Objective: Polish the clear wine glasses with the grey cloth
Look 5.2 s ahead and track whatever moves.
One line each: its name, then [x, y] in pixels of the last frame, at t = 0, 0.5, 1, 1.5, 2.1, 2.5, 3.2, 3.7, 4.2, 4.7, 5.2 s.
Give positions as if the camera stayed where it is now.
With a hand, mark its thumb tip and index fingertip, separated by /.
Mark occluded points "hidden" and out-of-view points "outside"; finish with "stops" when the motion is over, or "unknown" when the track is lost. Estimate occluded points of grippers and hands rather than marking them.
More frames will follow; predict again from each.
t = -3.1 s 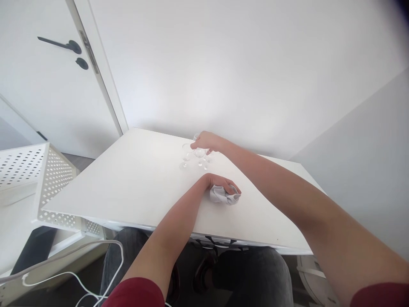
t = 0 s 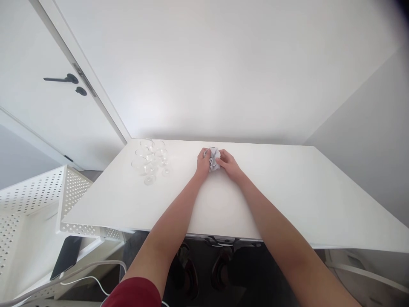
grey cloth: [214, 159] [220, 159] [216, 162] [217, 160] [225, 149] [220, 153] [221, 157] [217, 156] [217, 155] [218, 156] [220, 152]
clear wine glass: [163, 159] [163, 159] [163, 159] [165, 164] [204, 147] [207, 150] [214, 149] [210, 148] [211, 149] [209, 151] [214, 147]
left hand: [211, 148]/[211, 154] [205, 156]/[204, 158] [160, 172]/[158, 171] [164, 165]/[167, 162] [207, 145]/[204, 142] [211, 148]/[207, 143] [216, 148]/[214, 144] [208, 147]/[204, 143] [212, 147]/[215, 151] [211, 147]/[213, 149] [212, 148]/[214, 147]
right hand: [216, 158]/[215, 155] [226, 150]/[226, 151] [223, 156]/[224, 154] [223, 157]/[223, 155] [228, 153]/[227, 149] [218, 158]/[218, 149] [222, 157]/[223, 141] [219, 159]/[219, 140] [218, 162]/[217, 143] [217, 163]/[215, 144] [221, 161]/[217, 144]

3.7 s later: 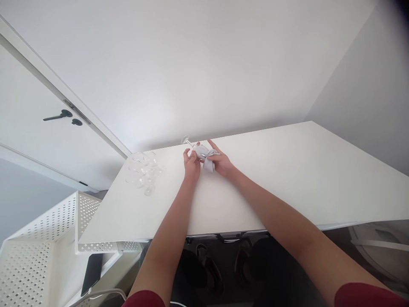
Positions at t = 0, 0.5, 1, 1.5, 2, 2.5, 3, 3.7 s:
grey cloth: [206, 156] [207, 155] [207, 156] [208, 151] [211, 152] [210, 154] [209, 153] [222, 151]
clear wine glass: [199, 149] [199, 151] [198, 152] [202, 147] [203, 148] [202, 148] [202, 148] [217, 158]
left hand: [195, 149]/[192, 146] [199, 149]/[204, 151] [198, 148]/[202, 149] [200, 149]/[203, 147] [204, 150]/[203, 143] [203, 149]/[202, 145] [204, 149]/[201, 144] [210, 153]/[212, 150]
right hand: [208, 158]/[206, 139] [208, 162]/[204, 142] [208, 162]/[202, 145] [211, 160]/[205, 144] [215, 157]/[213, 138] [214, 158]/[209, 140] [213, 158]/[208, 141] [226, 149]/[226, 139]

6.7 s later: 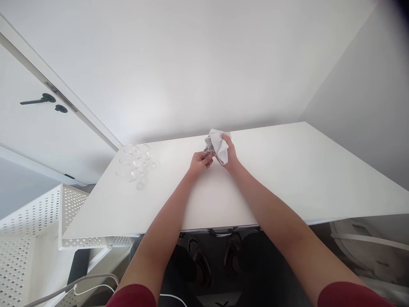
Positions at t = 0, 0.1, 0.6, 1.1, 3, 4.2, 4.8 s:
grey cloth: [217, 145] [214, 144] [205, 142] [206, 149] [201, 155] [207, 153] [208, 143]
clear wine glass: [212, 151] [209, 151] [204, 148] [203, 141] [186, 146] [190, 146] [201, 150]
left hand: [214, 155]/[212, 161] [211, 153]/[209, 161] [210, 154]/[208, 154] [199, 145]/[197, 138] [179, 142]/[186, 139] [182, 142]/[190, 141] [190, 141]/[199, 139]
right hand: [222, 133]/[211, 141] [217, 137]/[208, 143] [211, 139]/[206, 140] [205, 144]/[204, 149] [202, 148]/[199, 155] [202, 151]/[200, 148] [214, 137]/[207, 135]

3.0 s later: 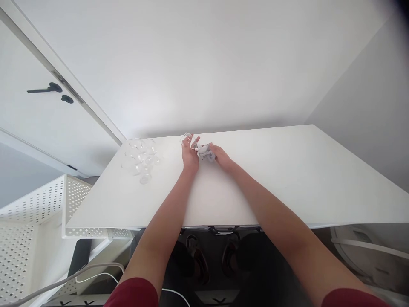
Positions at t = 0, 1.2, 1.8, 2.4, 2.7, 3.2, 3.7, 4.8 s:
grey cloth: [206, 153] [213, 151] [214, 141] [210, 152] [210, 155] [207, 155] [209, 154] [212, 153]
clear wine glass: [192, 142] [196, 142] [206, 147] [207, 144] [204, 144] [201, 144] [200, 144] [209, 143]
left hand: [184, 139]/[192, 135] [188, 138]/[195, 138] [196, 138]/[204, 137] [199, 138]/[205, 135] [197, 139]/[206, 137] [194, 137]/[205, 139] [194, 137]/[202, 136] unknown
right hand: [208, 145]/[204, 152] [208, 148]/[206, 146] [221, 134]/[213, 133] [212, 139]/[206, 147] [208, 149]/[206, 152] [205, 150]/[202, 154] [207, 147]/[203, 152] [212, 141]/[207, 144]

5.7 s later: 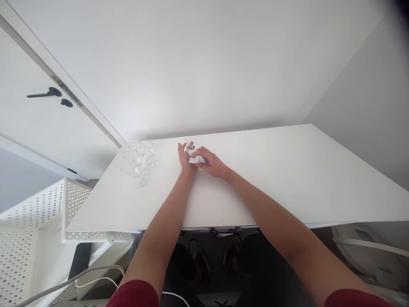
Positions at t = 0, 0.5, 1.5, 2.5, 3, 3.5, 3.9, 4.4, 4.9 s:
grey cloth: [199, 159] [196, 160] [216, 147] [216, 149] [216, 154] [208, 156] [205, 162] hidden hidden
clear wine glass: [189, 149] [188, 151] [198, 145] [196, 142] [195, 139] [194, 140] [202, 145] [223, 137] [263, 134]
left hand: [180, 143]/[187, 144] [178, 145]/[187, 145] [189, 140]/[195, 139] [183, 139]/[195, 137] [189, 138]/[190, 132] [198, 140]/[189, 132] [208, 146]/[198, 136] [203, 143]/[195, 137] [200, 142]/[199, 141]
right hand: [195, 164]/[192, 158] [195, 162]/[191, 155] [214, 141]/[215, 142] [212, 144]/[215, 143] [214, 139]/[214, 145] [206, 156]/[202, 151] [205, 164]/[200, 161] [217, 160]/[219, 153] [237, 154]/[244, 152]

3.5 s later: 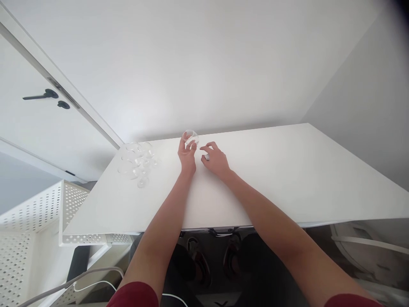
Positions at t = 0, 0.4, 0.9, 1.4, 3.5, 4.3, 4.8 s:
grey cloth: [206, 157] [203, 163] hidden hidden [207, 164] [164, 120] [165, 131]
clear wine glass: [192, 141] [200, 146] [221, 138] [260, 134] stops
clear wine glass: [132, 152] [132, 152] [132, 152] [132, 152] [132, 152] [132, 152] [141, 146]
left hand: [196, 141]/[187, 133] [206, 146]/[196, 137] [201, 144]/[193, 138] [198, 143]/[197, 141] [189, 141]/[193, 141] [183, 144]/[191, 149] [187, 141]/[192, 148]
right hand: [204, 157]/[200, 152] [203, 164]/[198, 161] [215, 160]/[217, 154] [235, 154]/[242, 152] [209, 156]/[209, 155] [165, 128]/[155, 108] unknown

